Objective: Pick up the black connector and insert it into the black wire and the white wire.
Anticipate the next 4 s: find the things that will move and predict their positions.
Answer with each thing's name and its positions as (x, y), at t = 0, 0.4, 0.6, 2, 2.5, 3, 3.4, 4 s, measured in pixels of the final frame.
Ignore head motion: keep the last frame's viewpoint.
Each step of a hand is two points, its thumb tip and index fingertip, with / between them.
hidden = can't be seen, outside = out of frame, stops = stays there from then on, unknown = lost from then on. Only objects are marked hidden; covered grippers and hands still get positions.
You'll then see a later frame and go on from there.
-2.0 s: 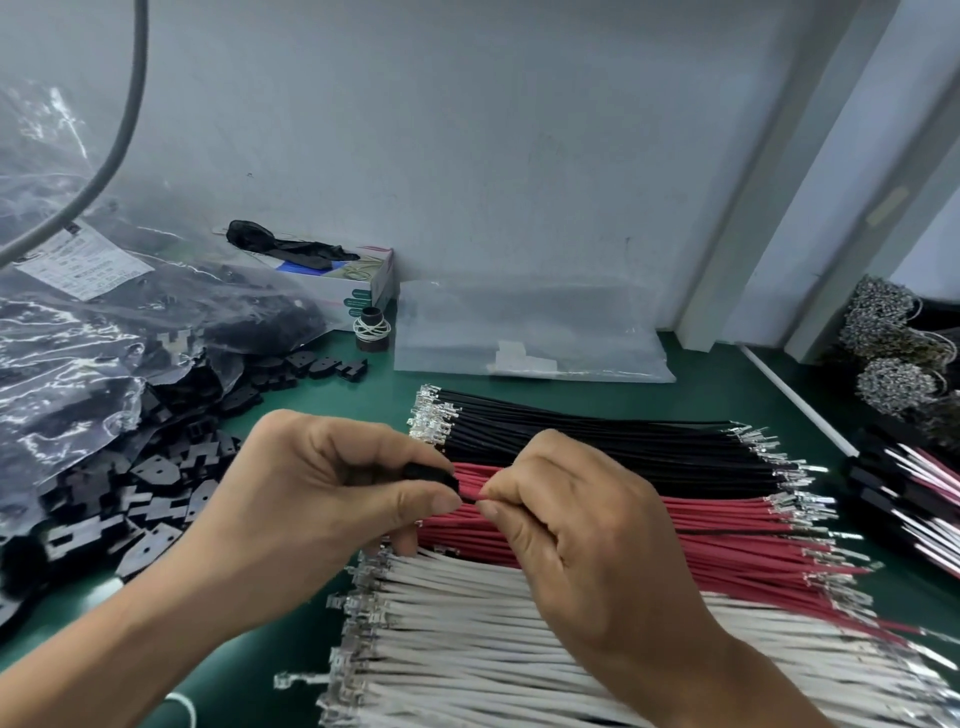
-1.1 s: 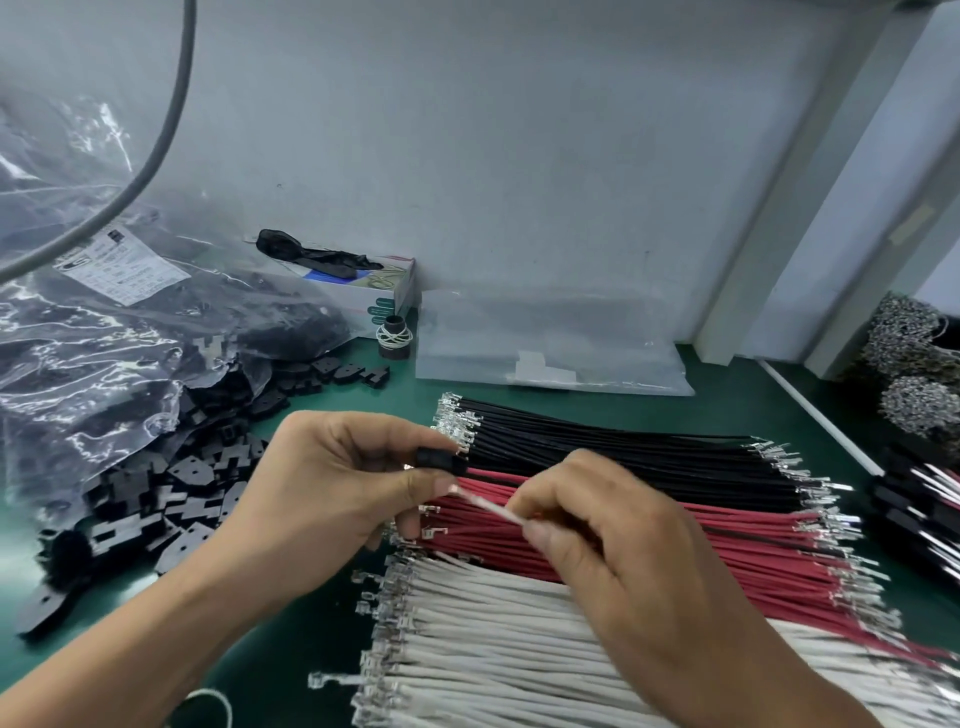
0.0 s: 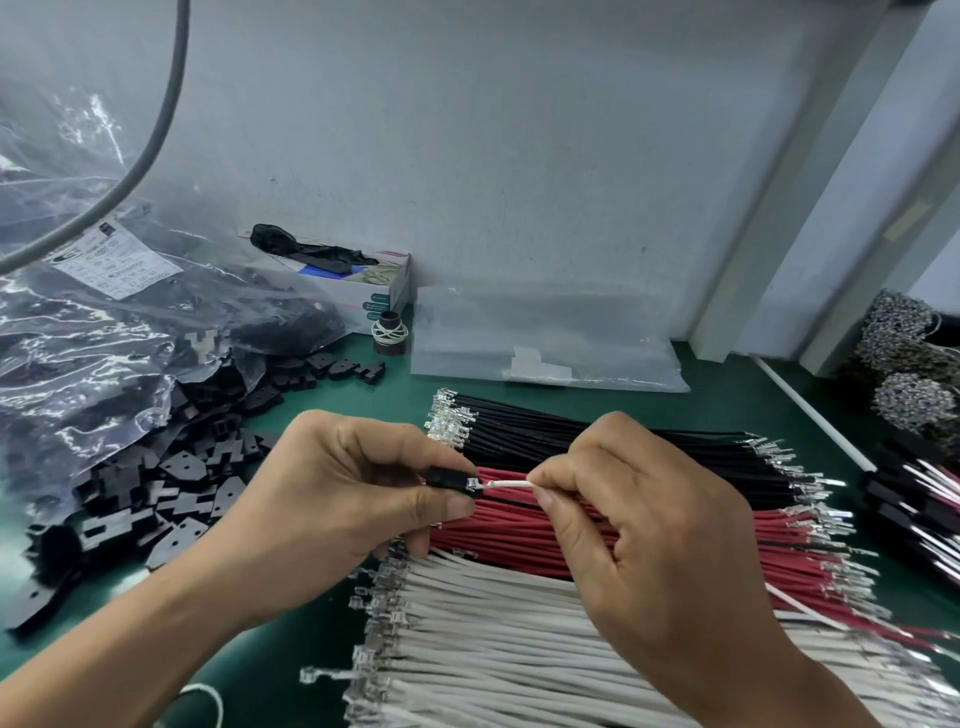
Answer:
black connector: hidden hidden hidden hidden hidden hidden (373, 412) (415, 431)
black wire: hidden hidden hidden hidden hidden hidden (512, 409) (531, 433)
left hand: (464, 516)/(470, 475) (484, 510)/(478, 480) (483, 512)/(477, 481) unknown
right hand: (545, 476)/(539, 487) (529, 480)/(523, 490) (520, 490)/(515, 497) unknown

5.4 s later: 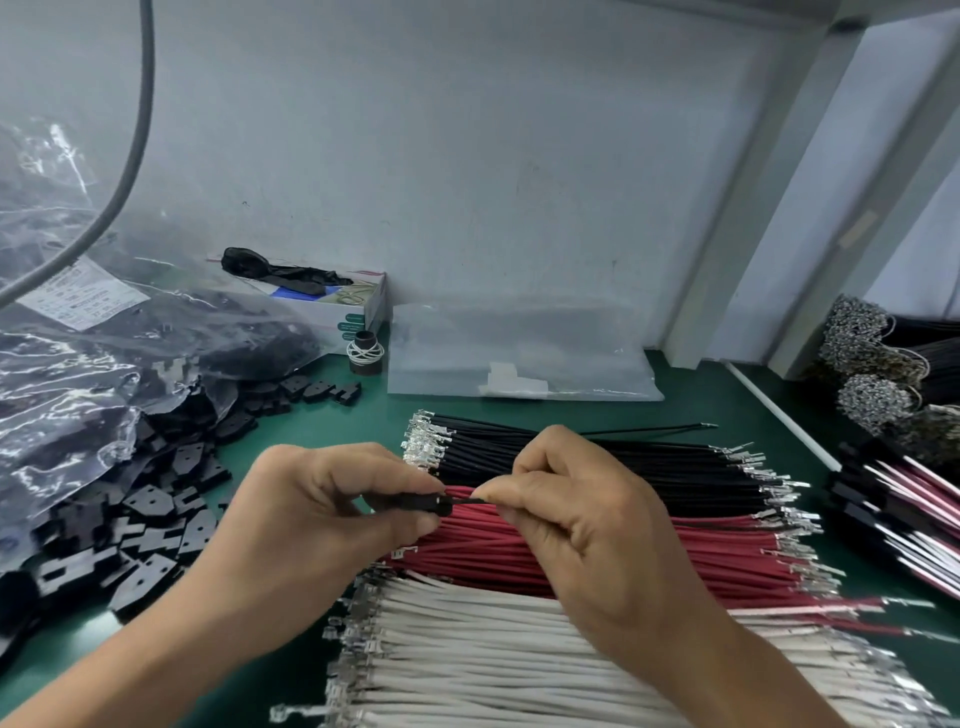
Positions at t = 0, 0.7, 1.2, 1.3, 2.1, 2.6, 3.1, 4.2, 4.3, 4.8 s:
black connector: (417, 503) (423, 473) (385, 451) (396, 456) (407, 470) (403, 477) (420, 491) (407, 472) (406, 474) (405, 464)
black wire: (466, 500) (469, 472) (521, 448) (494, 452) hidden hidden hidden hidden hidden hidden
red wire: hidden hidden (458, 498) (471, 482) (472, 479) (460, 487) (465, 496) (503, 493) (501, 492) (456, 483)
white wire: hidden hidden hidden hidden hidden hidden hidden (433, 591) (434, 583) (468, 479)
left hand: (436, 527)/(446, 496) (425, 496)/(430, 454) (389, 467)/(391, 433) (404, 476)/(396, 444) (401, 476)/(410, 465) (401, 472)/(408, 465) (443, 515)/(438, 469) (420, 496)/(422, 457) (419, 499)/(423, 456) (405, 493)/(411, 453)
right hand: (500, 489)/(478, 479) (492, 467)/(496, 456) (480, 509)/(475, 519) (495, 488)/(478, 493) (497, 472)/(485, 478) (489, 483)/(477, 491) (489, 496)/(486, 509) (440, 582)/(443, 568) (447, 569)/(446, 570) (499, 484)/(482, 472)

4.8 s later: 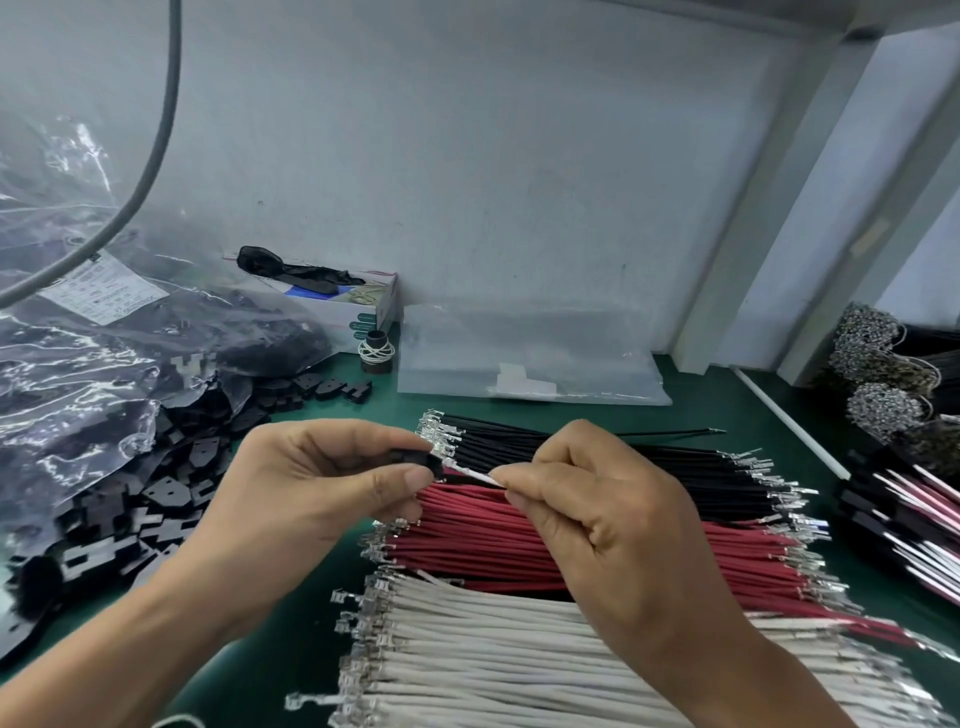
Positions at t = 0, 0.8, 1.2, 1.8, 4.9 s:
black connector: (418, 461) (434, 481) (438, 479) (421, 490) (865, 485)
red wire: (468, 480) (565, 503) hidden hidden hidden
white wire: (480, 477) (866, 314) (483, 494) (481, 499) hidden
left hand: (419, 489)/(424, 450) (435, 503)/(441, 464) (437, 506)/(440, 464) (437, 522)/(443, 483) (334, 506)/(354, 484)
right hand: (511, 482)/(493, 470) (924, 39)/(889, 55) (514, 504)/(502, 509) (508, 484)/(498, 488) outside

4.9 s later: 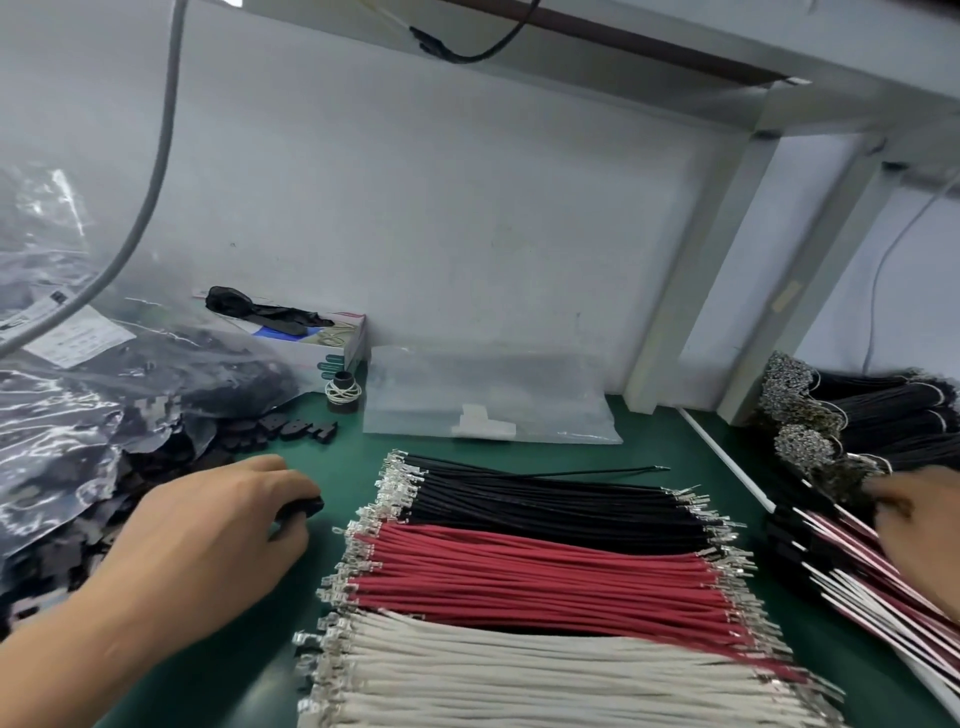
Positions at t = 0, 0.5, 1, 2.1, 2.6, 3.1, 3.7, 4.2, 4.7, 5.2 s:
black connector: (302, 507) (323, 485) (333, 485) (380, 520) (381, 529) (385, 541) (390, 546) (368, 501) (353, 490) (373, 498)
black wire: hidden (436, 488) (450, 481) (458, 514) (447, 527) (446, 531) (431, 542) (432, 496) (465, 486) (524, 510)
red wire: hidden hidden hidden hidden hidden hidden hidden hidden (403, 567) (439, 500)
left hand: (296, 548)/(317, 525) (324, 514)/(344, 479) (336, 512)/(355, 485) (396, 537)/(411, 514) (401, 547)/(415, 518) (406, 558)/(427, 523) (412, 564)/(423, 537) (379, 520)/(389, 477) (364, 503)/(369, 471) (364, 501)/(374, 493)
right hand: (896, 523)/(875, 515) (436, 496)/(442, 492) (461, 481)/(460, 486) (486, 507)/(475, 511) (471, 520)/(461, 525) (469, 518)/(465, 528) (445, 532)/(446, 543) (429, 546)/(442, 546) (416, 573)/(423, 582) (485, 505)/(453, 496)

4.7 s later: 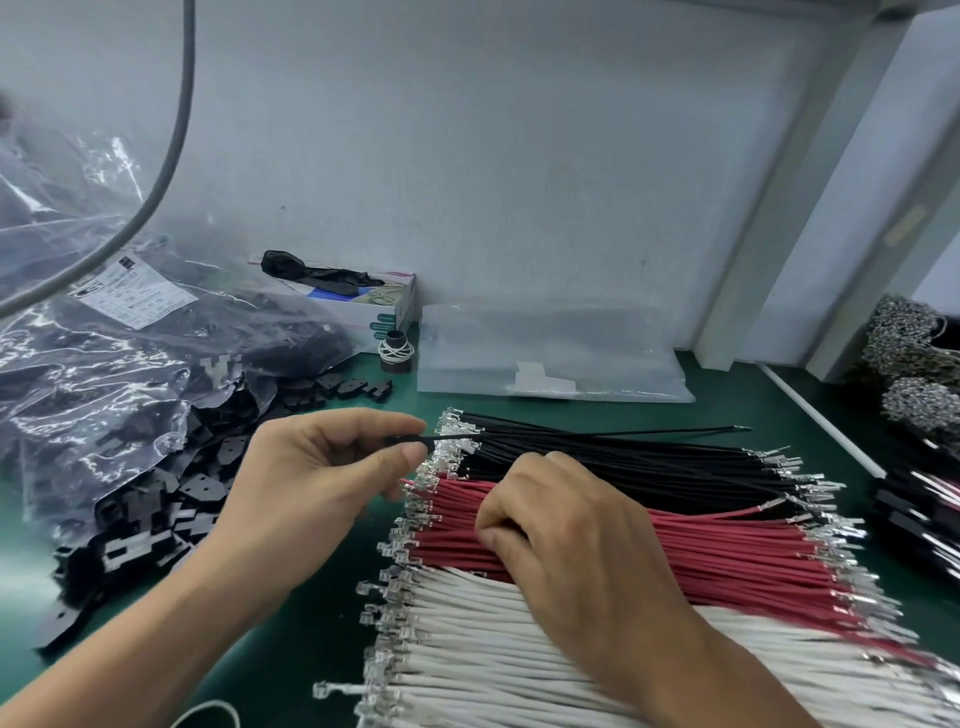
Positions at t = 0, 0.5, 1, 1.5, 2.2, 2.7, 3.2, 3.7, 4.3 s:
black connector: (408, 443) (429, 452) (434, 465) (435, 467) (431, 464) (444, 483) (445, 485) (445, 483) (433, 466)
black wire: (525, 440) (592, 465) (670, 495) (764, 530) (759, 546) (756, 558) hidden hidden (760, 565)
red wire: (462, 522) (498, 454) (498, 472) (497, 473) (495, 474) (481, 486) (488, 498) (508, 493) (491, 482)
white wire: hidden hidden hidden hidden hidden hidden hidden (482, 583) (491, 525)
left hand: (419, 456)/(423, 425) (420, 453)/(429, 447) (426, 462)/(438, 461) (427, 465)/(442, 462) (431, 462)/(439, 461) (443, 473)/(454, 476) (460, 512)/(467, 488) (468, 500)/(460, 484) (448, 488)/(448, 460)
right hand: (476, 529)/(484, 539) (548, 460)/(512, 451) (529, 477)/(512, 468) (528, 474)/(510, 472) (528, 471)/(513, 475) (517, 484)/(503, 483) (505, 496)/(505, 508) (492, 568)/(499, 554) (513, 522)/(501, 531)

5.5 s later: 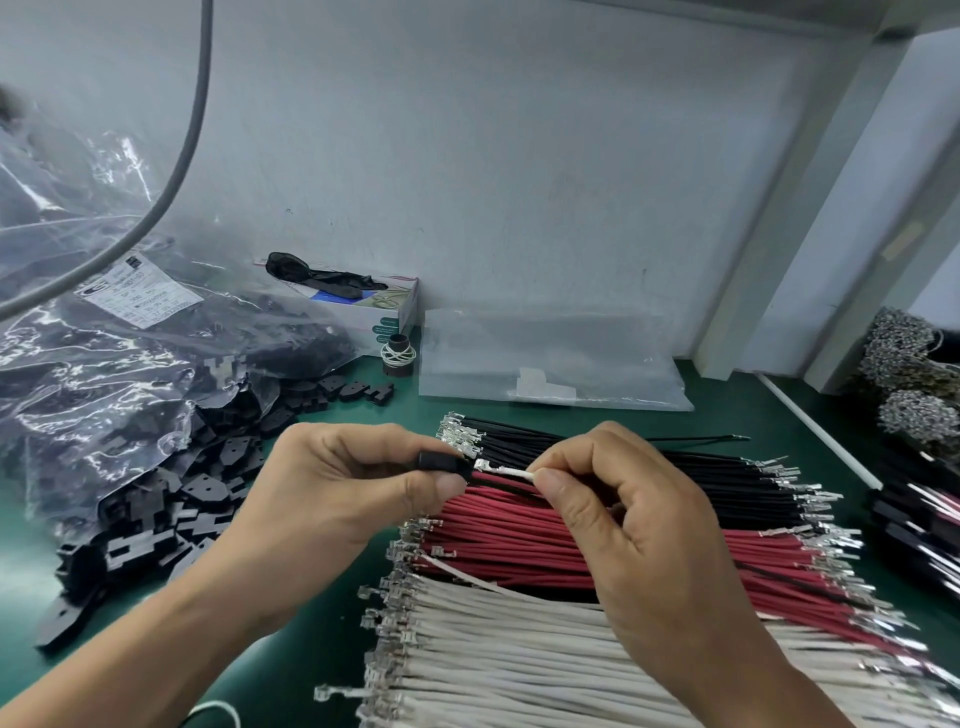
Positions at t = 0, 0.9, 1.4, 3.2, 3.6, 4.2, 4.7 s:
black connector: (444, 464) (441, 476) (451, 483) hidden hidden hidden hidden
white wire: (513, 471) (492, 488) (489, 490) hidden hidden hidden hidden
black wire: (653, 438) (653, 438) (653, 438) (653, 438) (653, 438) (653, 438) (693, 416)
left hand: (455, 504)/(460, 466) (453, 517)/(453, 498) (462, 519)/(464, 496) unknown
right hand: (540, 470)/(531, 489) (522, 474)/(519, 495) (514, 469)/(516, 491) unknown

